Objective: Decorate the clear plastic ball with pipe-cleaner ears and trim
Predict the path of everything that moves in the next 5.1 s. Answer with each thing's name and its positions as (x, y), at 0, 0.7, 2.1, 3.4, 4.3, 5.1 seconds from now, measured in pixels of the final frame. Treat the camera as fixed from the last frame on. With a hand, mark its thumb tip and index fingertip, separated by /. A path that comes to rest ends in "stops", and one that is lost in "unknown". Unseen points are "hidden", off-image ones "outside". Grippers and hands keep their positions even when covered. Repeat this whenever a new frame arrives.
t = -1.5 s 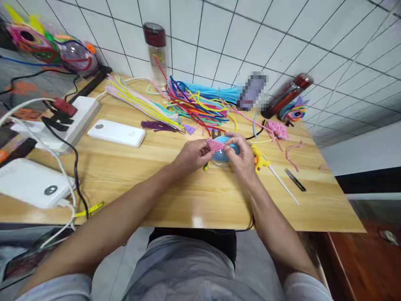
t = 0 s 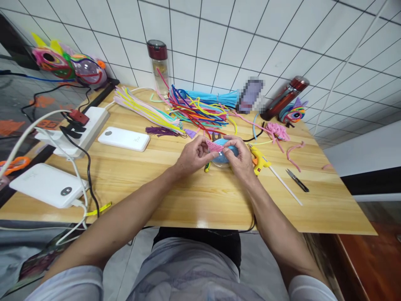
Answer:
left hand: (218, 154)/(210, 148) (192, 120)/(187, 131) (241, 188)/(231, 195) (246, 185)/(231, 194) (257, 211)/(270, 210) (249, 206)/(238, 203)
right hand: (224, 149)/(223, 148) (237, 144)/(237, 136) (245, 192)/(241, 194) (241, 188)/(242, 191) (269, 189)/(258, 182) (265, 170)/(264, 169)

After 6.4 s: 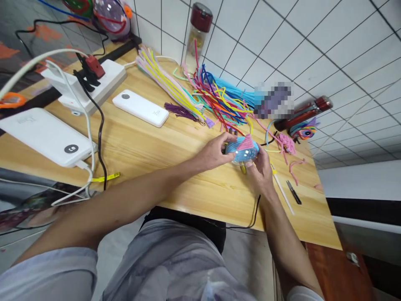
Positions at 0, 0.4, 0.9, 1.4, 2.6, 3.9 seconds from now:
pink triangular pipe-cleaner ear: (246, 144) (247, 158) (247, 160) (243, 154) (242, 151) (241, 149)
left hand: (235, 155)/(237, 143) (235, 157)/(238, 151) (233, 159)/(238, 156) (231, 155)/(235, 154) stops

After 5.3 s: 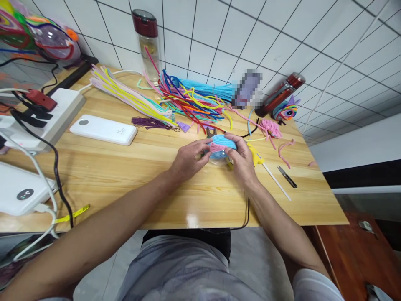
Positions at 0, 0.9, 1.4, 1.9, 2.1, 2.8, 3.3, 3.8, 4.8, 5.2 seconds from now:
pink triangular pipe-cleaner ear: (216, 148) (216, 148) (215, 150) (212, 149) (212, 146) (211, 141) (209, 141) (204, 143) (209, 142) (208, 140)
yellow hot glue gun: (256, 156) (256, 156) (256, 156) (256, 156) (256, 156) (256, 156) (256, 156) (256, 156) (263, 153) (298, 159)
left hand: (209, 153)/(213, 150) (210, 153)/(212, 152) (214, 156)/(215, 142) (214, 151)/(217, 149) (214, 150)/(216, 146) (218, 165)/(210, 135) (219, 162)/(212, 140) (217, 162)/(209, 137) (222, 166)/(217, 130) (222, 162)/(217, 132)
right hand: (224, 150)/(224, 138) (225, 151)/(224, 139) (223, 151)/(224, 137) (221, 149)/(222, 137) (221, 149)/(222, 136) (242, 147)/(243, 132) (226, 157)/(230, 138) (241, 153)/(238, 143) (257, 157)/(255, 161) (283, 164)/(274, 160)

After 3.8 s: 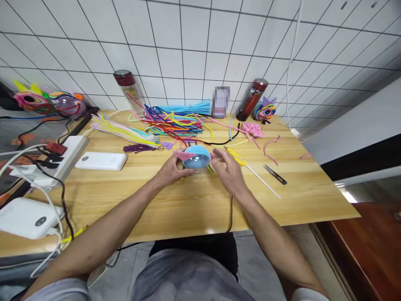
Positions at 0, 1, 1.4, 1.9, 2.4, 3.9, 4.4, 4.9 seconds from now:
pink triangular pipe-cleaner ear: hidden hidden hidden hidden (211, 155) (211, 155) (213, 147) (215, 140)
yellow hot glue gun: (237, 157) (240, 156) (257, 157) (239, 157) (233, 159) (227, 169) stops
left hand: (196, 171)/(189, 150) (198, 175)/(193, 143) (199, 171)/(194, 145) (199, 169)/(195, 149) (199, 168)/(194, 149) (199, 171)/(193, 145) (199, 171)/(192, 148) (199, 171)/(194, 149)
right hand: (213, 160)/(213, 151) (236, 160)/(238, 165) (249, 164)/(246, 161) (233, 164)/(231, 161) (230, 162)/(235, 172) (245, 145)/(246, 134) (210, 152)/(212, 153) (215, 143)/(220, 144)

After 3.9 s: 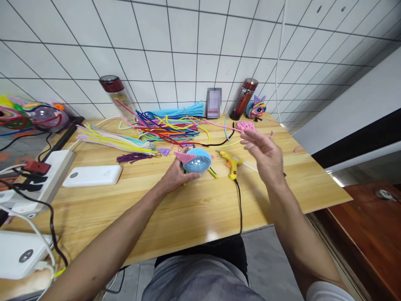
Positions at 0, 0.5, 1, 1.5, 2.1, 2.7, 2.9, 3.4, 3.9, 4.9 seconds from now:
pink triangular pipe-cleaner ear: (212, 156) (214, 149) (215, 142) (209, 151) (215, 172) (213, 172) (217, 175) (218, 153) (210, 154) (211, 154)
short green pipe-cleaner piece: hidden hidden (219, 139) (219, 146) (221, 168) (248, 174) (248, 174) (250, 173) stops
left hand: (202, 175)/(191, 148) (201, 175)/(191, 152) (202, 175)/(193, 153) (201, 176)/(191, 148) (208, 179)/(207, 183) (209, 174)/(207, 179) (211, 178)/(209, 183) (178, 165)/(170, 156) (198, 168)/(186, 152) (196, 167)/(189, 153)
right hand: (246, 144)/(246, 133) (209, 154)/(210, 155) (214, 145)/(219, 145) (211, 155)/(214, 152) (211, 179)/(214, 169) (234, 174)/(234, 170) (220, 184)/(219, 177) (217, 156)/(223, 160) (210, 157)/(214, 159) (208, 156)/(211, 157)

